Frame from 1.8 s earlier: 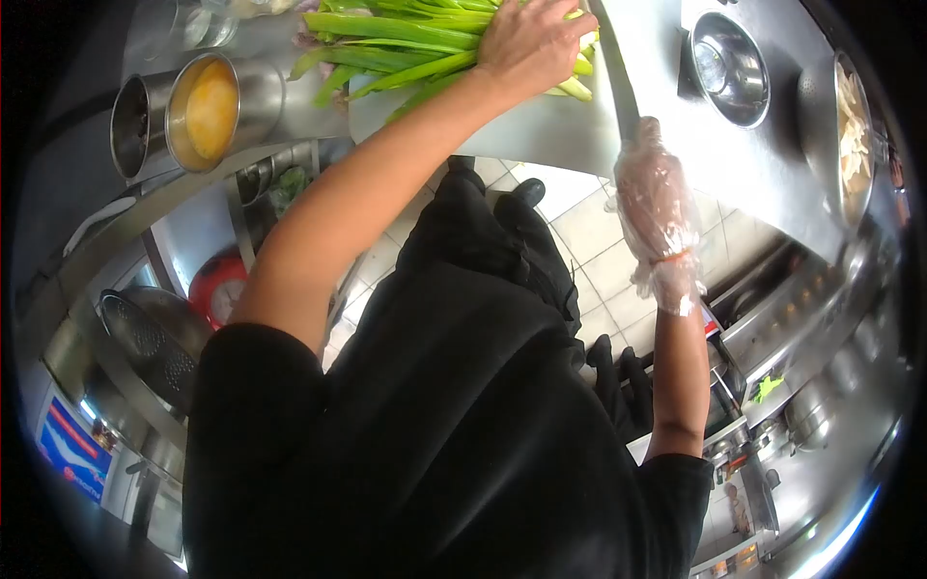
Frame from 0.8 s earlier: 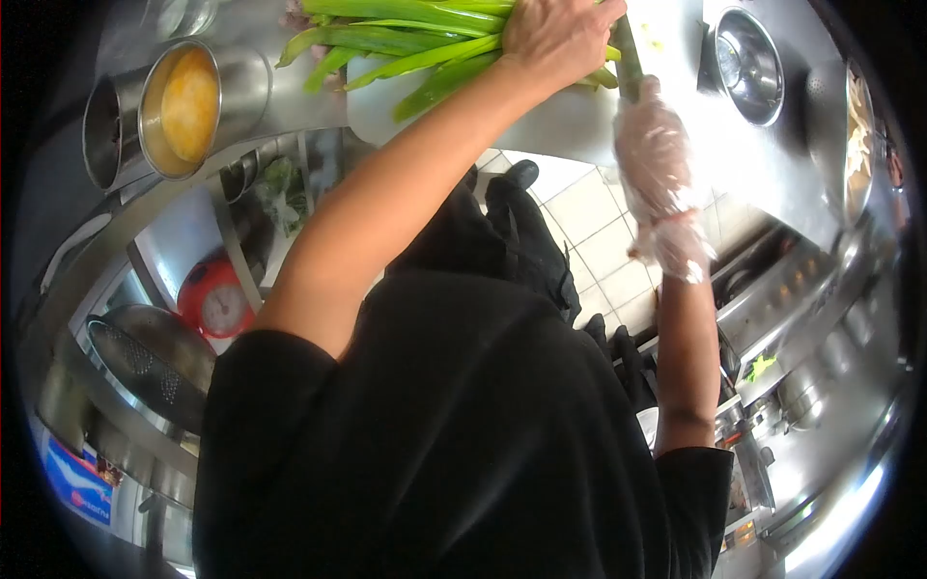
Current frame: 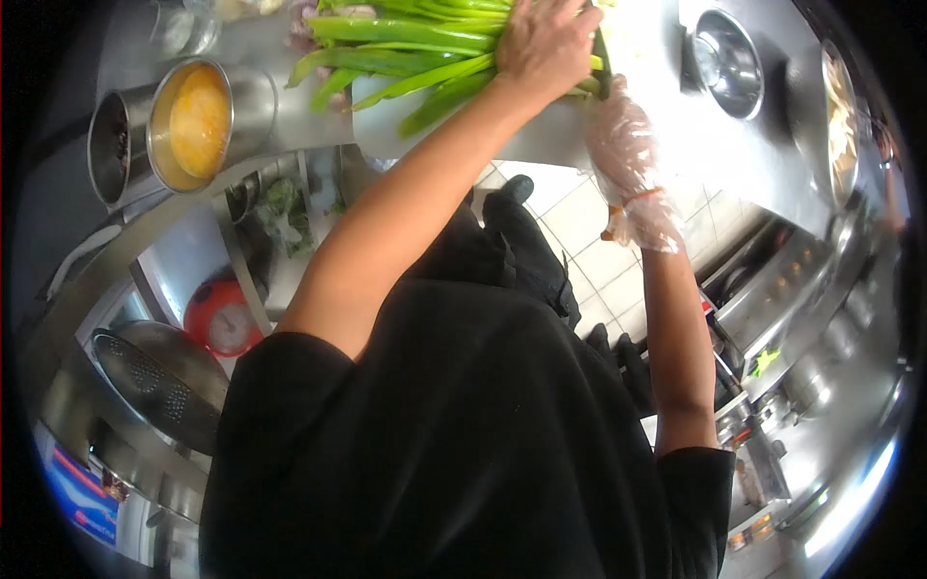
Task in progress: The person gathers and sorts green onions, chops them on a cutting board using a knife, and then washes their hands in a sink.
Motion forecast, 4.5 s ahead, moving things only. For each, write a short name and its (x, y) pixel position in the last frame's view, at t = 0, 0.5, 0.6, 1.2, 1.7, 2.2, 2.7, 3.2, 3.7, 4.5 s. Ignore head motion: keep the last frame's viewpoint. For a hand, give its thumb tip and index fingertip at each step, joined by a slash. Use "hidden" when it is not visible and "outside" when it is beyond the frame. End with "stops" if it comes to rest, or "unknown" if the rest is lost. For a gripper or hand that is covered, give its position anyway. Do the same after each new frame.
bunch of green onions: (435, 46) (435, 24) (438, 25) (434, 30) (431, 35) (433, 31) (431, 35) (431, 43) (432, 33) (443, 20)
orange-handled chef's knife: (603, 64) (608, 55) (611, 61) (613, 89) (618, 96) (611, 88) (596, 77) (580, 42) (577, 36) (570, 106)
left hand: (587, 33)/(588, 6) (569, 35)/(586, 18) (568, 30)/(583, 14) (576, 34)/(581, 20) (575, 29)/(582, 18) (571, 27)/(580, 15) (566, 25)/(576, 17) (561, 18)/(570, 3) (561, 23)/(572, 12) (556, 26)/(580, 6)
right hand: (599, 109)/(610, 92) (602, 110)/(604, 88) (609, 124)/(614, 96) (628, 175)/(636, 127) (634, 181)/(645, 134) (622, 172)/(638, 128) (602, 138)/(619, 113) (599, 120)/(606, 94) (589, 103)/(603, 89) (774, 404)/(783, 374)

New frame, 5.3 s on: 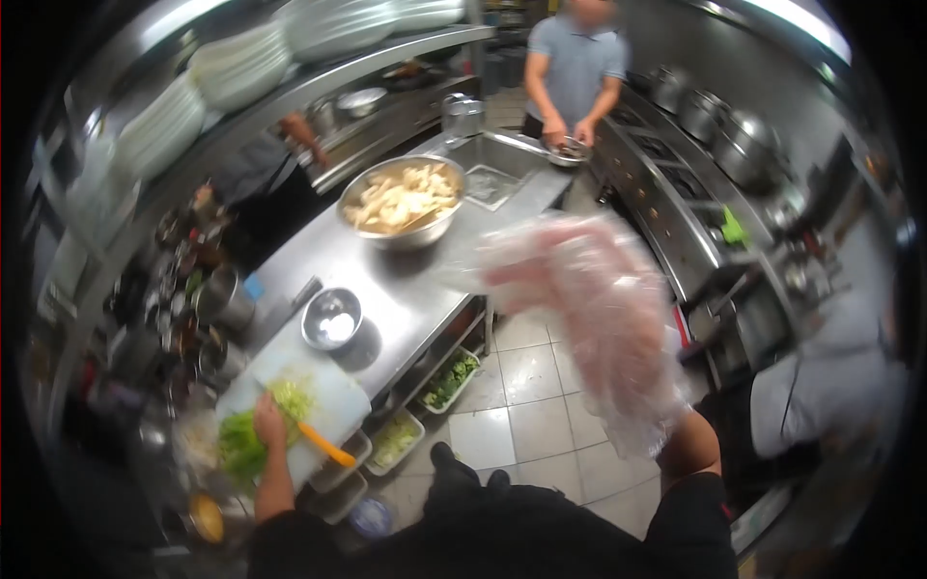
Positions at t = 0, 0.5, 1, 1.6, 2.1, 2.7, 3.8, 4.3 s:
orange-handled chef's knife: (304, 428) (304, 428) (304, 428) (279, 404) (281, 401) (281, 399) (290, 408) (300, 406)
right hand: (585, 269)/(536, 236) (404, 410)/(386, 404) (308, 447)/(311, 426) (296, 427)/(306, 421) (301, 420)/(300, 412) (293, 416)/(295, 408) (294, 429)/(298, 412) (309, 431)/(305, 413)

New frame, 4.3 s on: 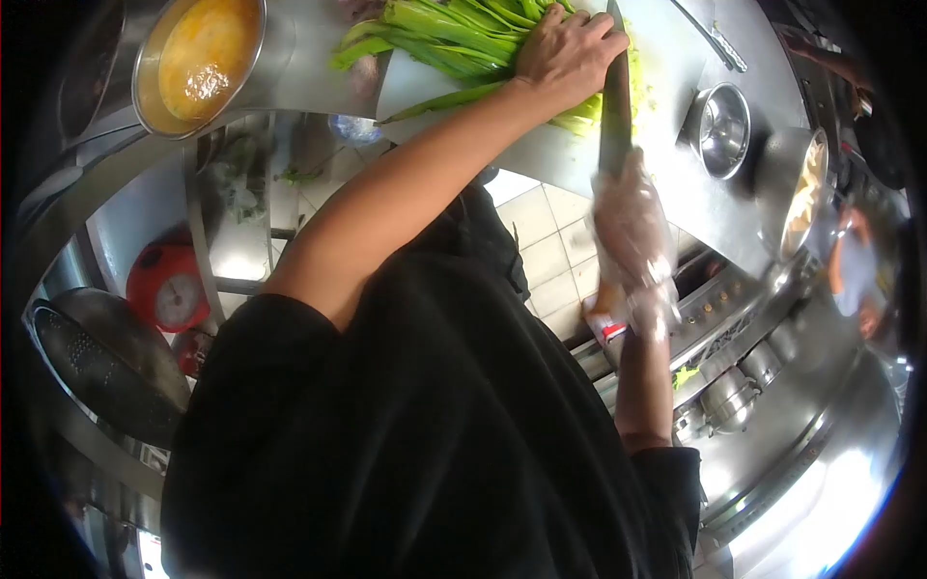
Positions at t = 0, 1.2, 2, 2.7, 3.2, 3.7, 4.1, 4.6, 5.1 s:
bunch of green onions: (475, 41) (545, 58) (545, 58) (545, 58) (545, 58) (545, 58) (545, 58) (545, 58) (502, 48)
orange-handled chef's knife: (616, 116) (650, 121) stops
left hand: (596, 50)/(612, 30) (740, 466)/(761, 461) outside (543, 378)/(531, 335) (724, 442)/(724, 441) (729, 346)/(734, 339) (743, 334)/(754, 326) (660, 343)/(680, 321) (552, 167)/(634, 109)
right hand: (598, 175)/(619, 149) (644, 327)/(650, 315) (649, 356)/(656, 343) (755, 359)/(755, 322) (718, 462)/(723, 450) (778, 452)/(788, 427) (791, 415)/(806, 392) (752, 393)/(764, 370) (686, 276)/(712, 254)

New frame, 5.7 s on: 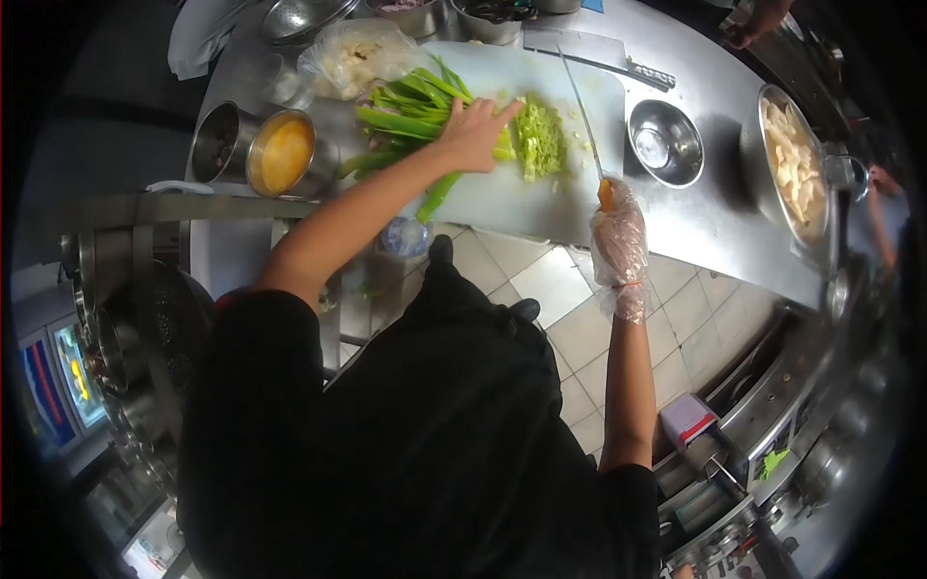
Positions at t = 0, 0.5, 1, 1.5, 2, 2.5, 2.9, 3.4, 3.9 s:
bunch of green onions: (424, 123) (433, 123) (447, 132) (450, 137) (447, 130) (438, 130) (441, 147) (452, 165) (453, 156)
orange-handled chef's knife: (594, 145) (552, 167) (549, 156) (576, 144) (594, 163) (594, 163) (588, 139) (594, 164) (566, 155)
left hand: (485, 156)/(520, 103) (504, 144)/(536, 105) (540, 171)/(537, 99) (514, 127)/(514, 109) (507, 117)/(506, 98) (513, 123)/(518, 104) (505, 125)/(509, 116) (513, 120)/(513, 108) (514, 115)/(516, 97)
right hand: (603, 205)/(605, 180) (566, 219)/(572, 206) (550, 213)/(560, 207) (570, 191)/(577, 190) (512, 235)/(509, 213) (542, 183)/(547, 169) (591, 188)/(601, 155) (574, 202)/(582, 199) (559, 187)/(565, 189)

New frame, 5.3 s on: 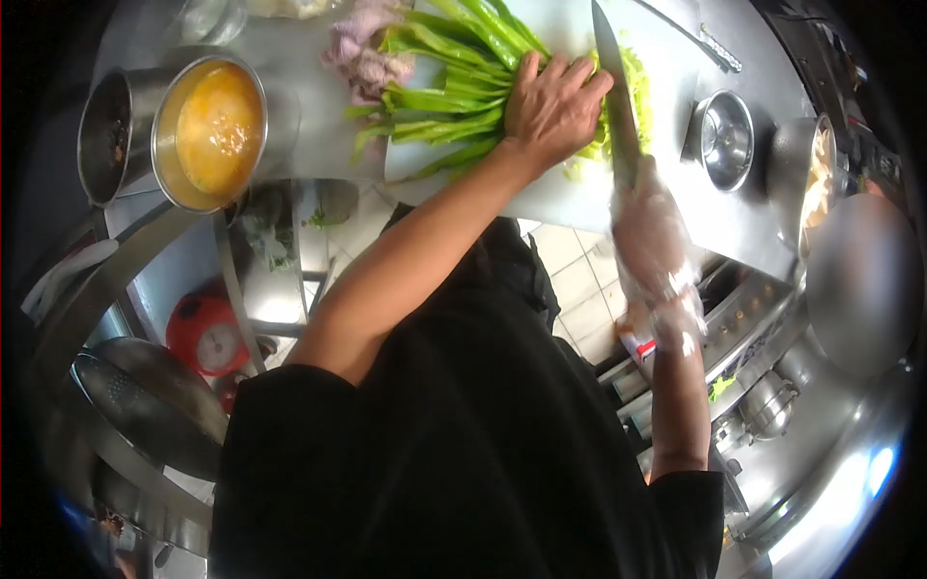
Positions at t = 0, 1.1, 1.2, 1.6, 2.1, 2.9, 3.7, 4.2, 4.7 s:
bunch of green onions: (478, 90) (473, 102) (470, 100) (468, 101) (480, 88) (465, 92) (470, 78) (452, 91) (451, 111)
orange-handled chef's knife: (623, 123) (600, 105) (602, 103) (595, 108) (605, 114) (585, 94) (589, 95) (606, 105) (589, 147)
left hand: (589, 95)/(597, 84) (579, 83)/(587, 80) (583, 81)/(592, 76) (582, 77)/(590, 70) (593, 87)/(587, 82) (575, 89)/(585, 87) (569, 88)/(578, 70) (559, 88)/(563, 66) (556, 78)/(560, 54)
right hand: (626, 186)/(636, 179) (589, 169)/(597, 143) (594, 161)/(602, 141) (593, 157)/(606, 126) (606, 206)/(618, 184) (579, 152)/(585, 134) (593, 155)/(593, 147) (617, 170)/(613, 161) (588, 218)/(602, 194)

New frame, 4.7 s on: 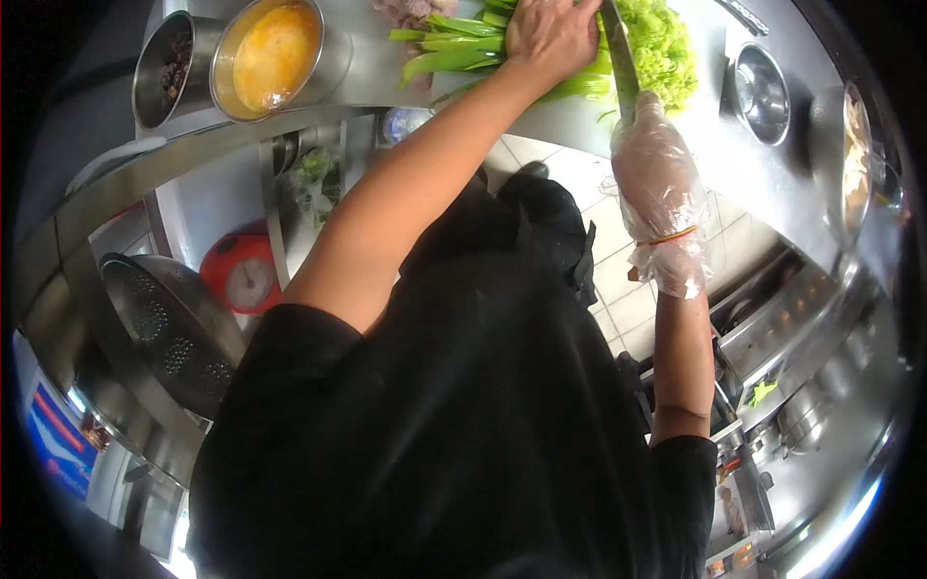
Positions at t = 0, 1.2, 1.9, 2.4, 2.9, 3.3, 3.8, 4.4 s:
bunch of green onions: (492, 43) (494, 25) (498, 12) (494, 23) stops
orange-handled chef's knife: (624, 72) (609, 45) (607, 28) (614, 47) (611, 63) (609, 62) (597, 46) (608, 31)
right hand: (629, 131)/(639, 107) (616, 116)/(629, 81) (618, 93)/(628, 75) (627, 122)/(640, 87) (613, 127)/(632, 110) (610, 118)/(623, 111) (594, 111)/(604, 97) (618, 87)/(625, 67)

